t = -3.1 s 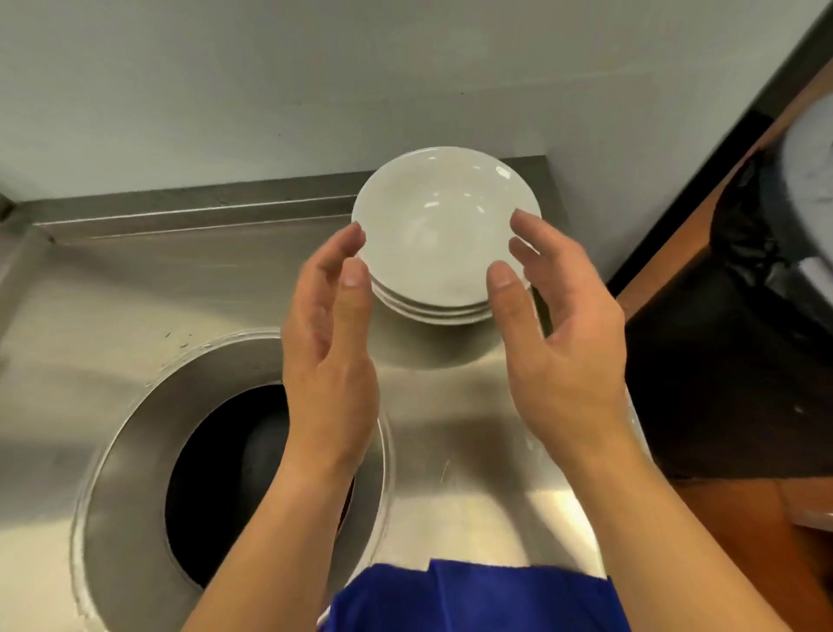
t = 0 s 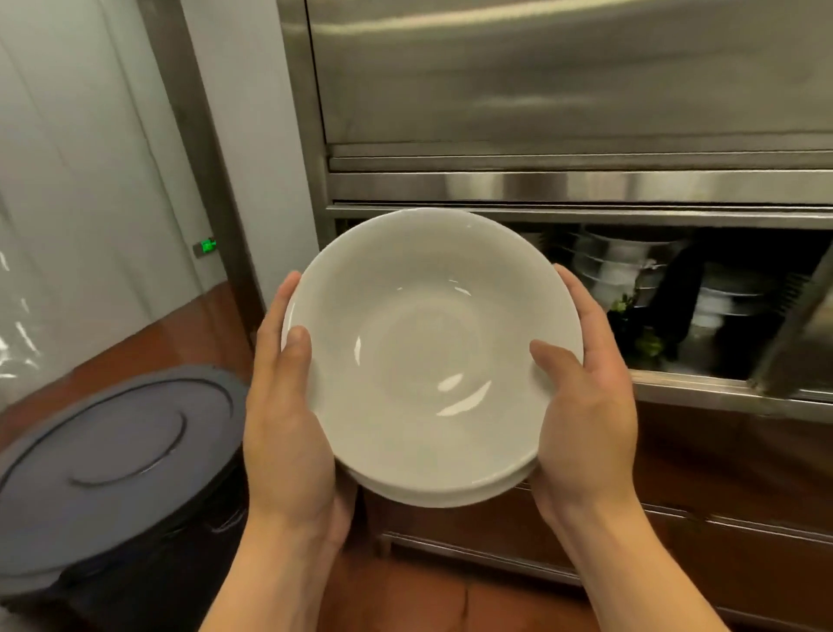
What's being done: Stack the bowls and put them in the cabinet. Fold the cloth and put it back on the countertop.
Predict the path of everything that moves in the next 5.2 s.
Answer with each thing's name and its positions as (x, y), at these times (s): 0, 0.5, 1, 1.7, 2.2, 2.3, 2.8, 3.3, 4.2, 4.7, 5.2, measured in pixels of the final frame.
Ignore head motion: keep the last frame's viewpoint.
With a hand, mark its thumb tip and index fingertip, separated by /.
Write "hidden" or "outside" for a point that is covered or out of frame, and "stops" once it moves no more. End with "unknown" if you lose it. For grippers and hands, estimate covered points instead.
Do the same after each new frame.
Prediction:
stack of white bowls: hidden (527, 294) (547, 289) (529, 303) (523, 308) (524, 310) (524, 312) (525, 303) hidden hidden hidden

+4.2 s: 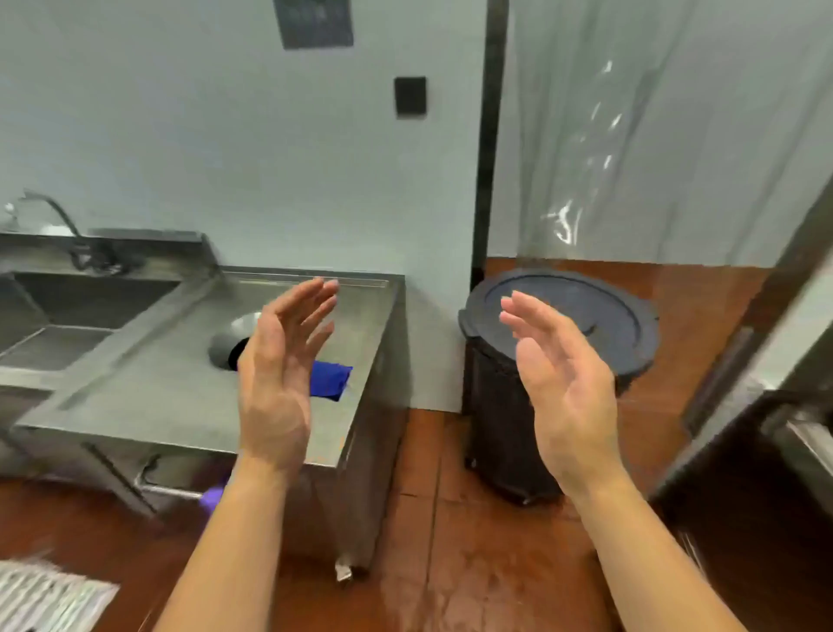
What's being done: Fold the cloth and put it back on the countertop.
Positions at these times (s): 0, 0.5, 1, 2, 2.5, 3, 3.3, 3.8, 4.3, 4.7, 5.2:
folded blue cloth: (323, 379) (323, 379) (323, 379) (323, 379) (312, 385) (308, 365) (299, 326) (251, 270) (158, 257) (139, 251) (141, 250)
left hand: (271, 305)/(314, 280) (75, 283)/(120, 268) (209, 273)/(228, 273) (309, 359)/(310, 350) (313, 355)/(305, 368) (305, 346)/(295, 348) (289, 304)/(278, 312) (233, 253)/(222, 256) (139, 238)/(131, 239) (117, 231)/(112, 230) (116, 233)/(115, 231)
right hand: (515, 339)/(506, 299) (249, 283)/(260, 263) (296, 262)/(301, 254) (328, 358)/(334, 354) (327, 364)/(334, 371) (317, 342)/(332, 363) (306, 308)/(324, 326) (256, 255)/(280, 261) (168, 244)/(188, 245) (156, 237)/(167, 238) (159, 238)/(163, 235)

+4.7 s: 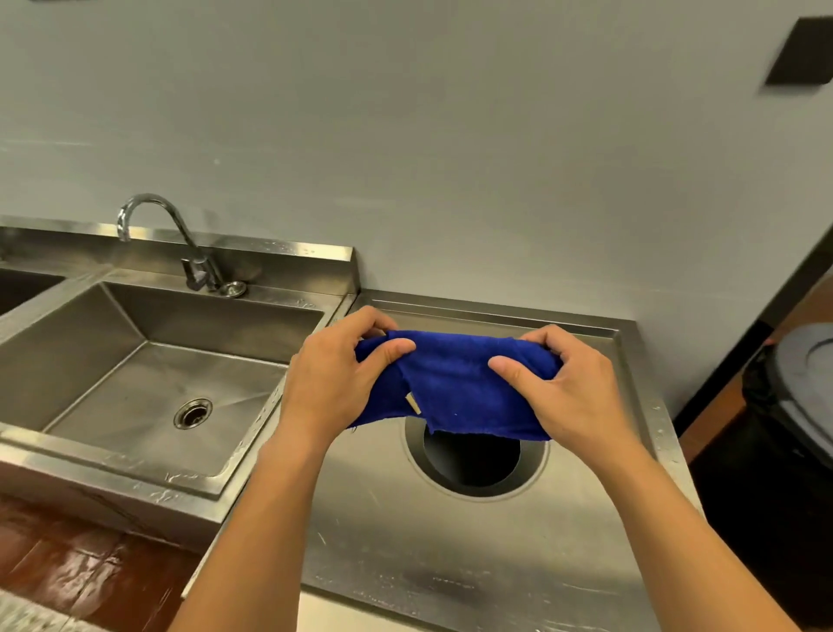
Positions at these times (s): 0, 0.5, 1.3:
folded blue cloth: (454, 383) (391, 337) (374, 344)
left hand: (404, 337)/(395, 334) (345, 306)/(346, 304) (357, 323)/(355, 320)
right hand: (493, 358)/(512, 358) (425, 322)/(432, 317) (403, 340)/(408, 329)

